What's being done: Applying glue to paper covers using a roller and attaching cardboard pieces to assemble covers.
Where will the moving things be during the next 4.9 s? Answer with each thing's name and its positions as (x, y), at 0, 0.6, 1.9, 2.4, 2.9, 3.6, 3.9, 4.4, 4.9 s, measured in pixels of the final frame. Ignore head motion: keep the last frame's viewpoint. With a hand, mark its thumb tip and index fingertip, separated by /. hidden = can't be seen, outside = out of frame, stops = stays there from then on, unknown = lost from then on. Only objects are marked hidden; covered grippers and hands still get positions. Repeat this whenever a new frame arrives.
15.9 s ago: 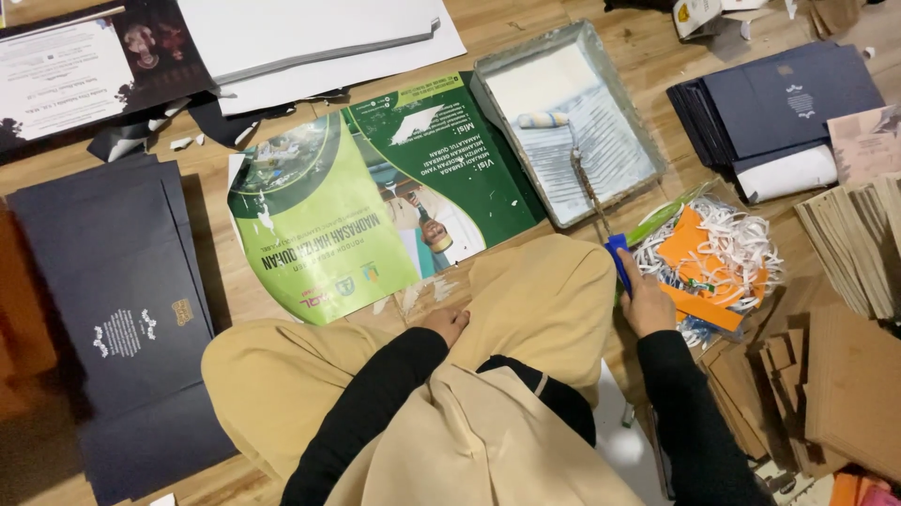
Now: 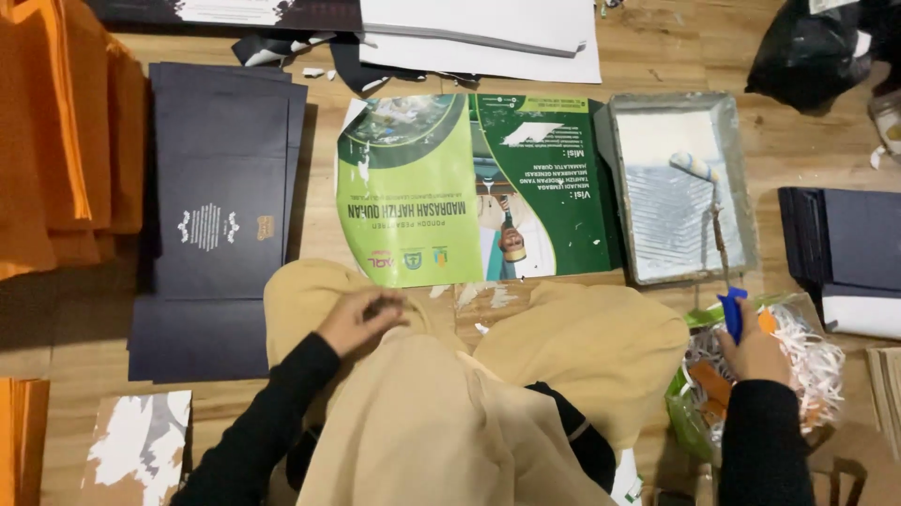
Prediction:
paint roller with blue handle: (721, 246) (718, 255) (695, 247) stops
stack of white paper sheets: (479, 31) (479, 31) (460, 27) (465, 23) (465, 45) (453, 29) (454, 35) (469, 31) (452, 78)
dark printed invitation sheet with couple photo: (225, 11) (225, 11) (225, 11) (225, 11) (219, 18) outside stops
left hand: (394, 301)/(398, 282) (394, 226)/(386, 203) (365, 67)/(357, 73) (385, 87)/(372, 99) (338, 81)/(341, 99) (410, 125)/(405, 83) (418, 111)/(430, 92) (424, 98)/(431, 91) (401, 168)/(410, 151)
right hand: (723, 335)/(742, 300) (716, 347)/(737, 314) (569, 177)/(584, 154) (575, 196)/(588, 166) (494, 198)/(508, 172) (492, 193)/(502, 168) (527, 194)/(549, 172) (607, 176)/(618, 184) (577, 144)/(564, 156)

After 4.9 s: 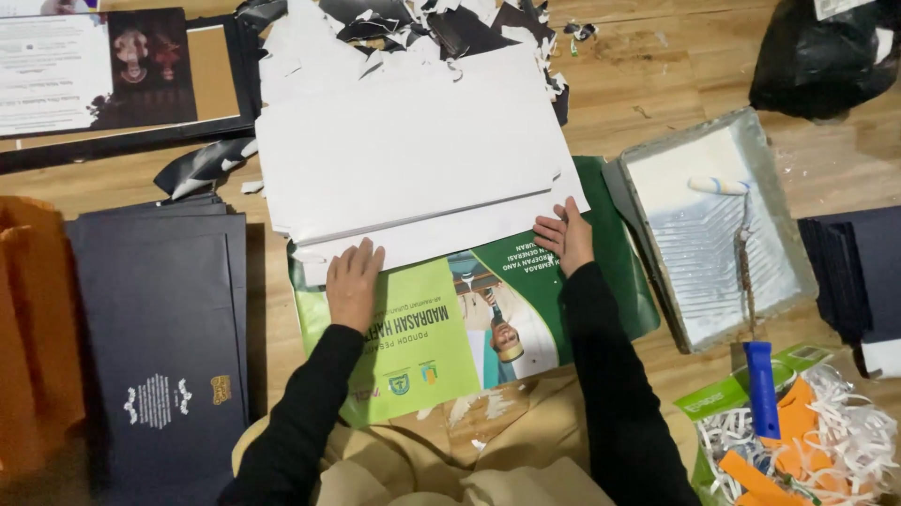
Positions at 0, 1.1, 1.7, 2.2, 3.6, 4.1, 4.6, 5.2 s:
paint roller with blue handle: (749, 298) (749, 298) (749, 298) (746, 284) (767, 353) (769, 385) (779, 395) (771, 389)
stack of white paper sheets: (415, 148) (421, 181) (442, 236) (438, 225) stops
left hand: (373, 268)/(379, 249) (346, 311)/(286, 276) (332, 323)/(312, 318) (339, 335)/(314, 326) (338, 340)/(317, 334) (336, 337)/(323, 343) (343, 339)/(327, 341) (345, 336)/(329, 339)
right hand: (571, 198)/(559, 206) (482, 244)/(485, 255) (505, 317)/(494, 334) (718, 378)/(776, 368) (805, 490)/(808, 417) (804, 505)/(812, 445) outside/(825, 458) outside/(822, 473)

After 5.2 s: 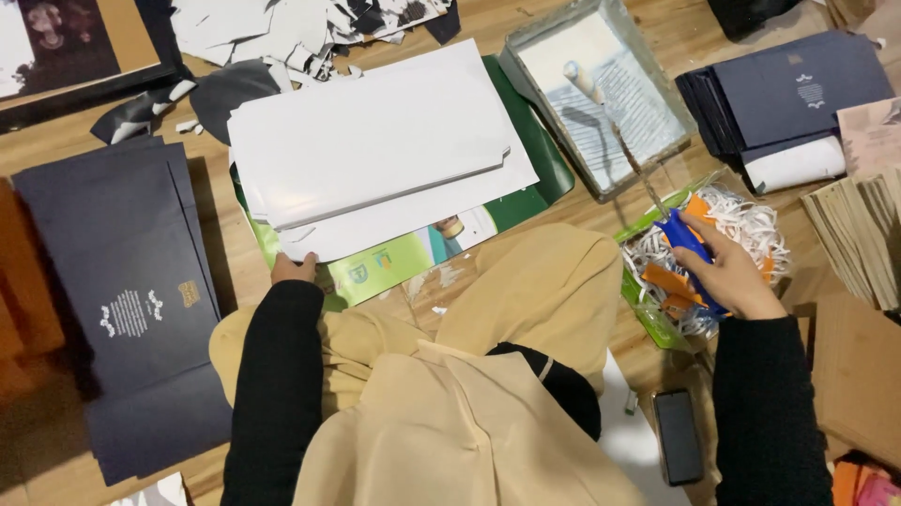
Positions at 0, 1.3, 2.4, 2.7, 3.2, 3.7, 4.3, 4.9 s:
paint roller with blue handle: (638, 173) (532, 197) (553, 205) (521, 122) (556, 205) (553, 184) (565, 212) (494, 155)
right hand: (678, 260)/(677, 215) (588, 269)/(575, 238) (609, 283)/(597, 250) (571, 194)/(559, 160) (618, 281)/(603, 247) (609, 259)/(597, 224) (638, 292)/(617, 249) (548, 224)/(533, 189)

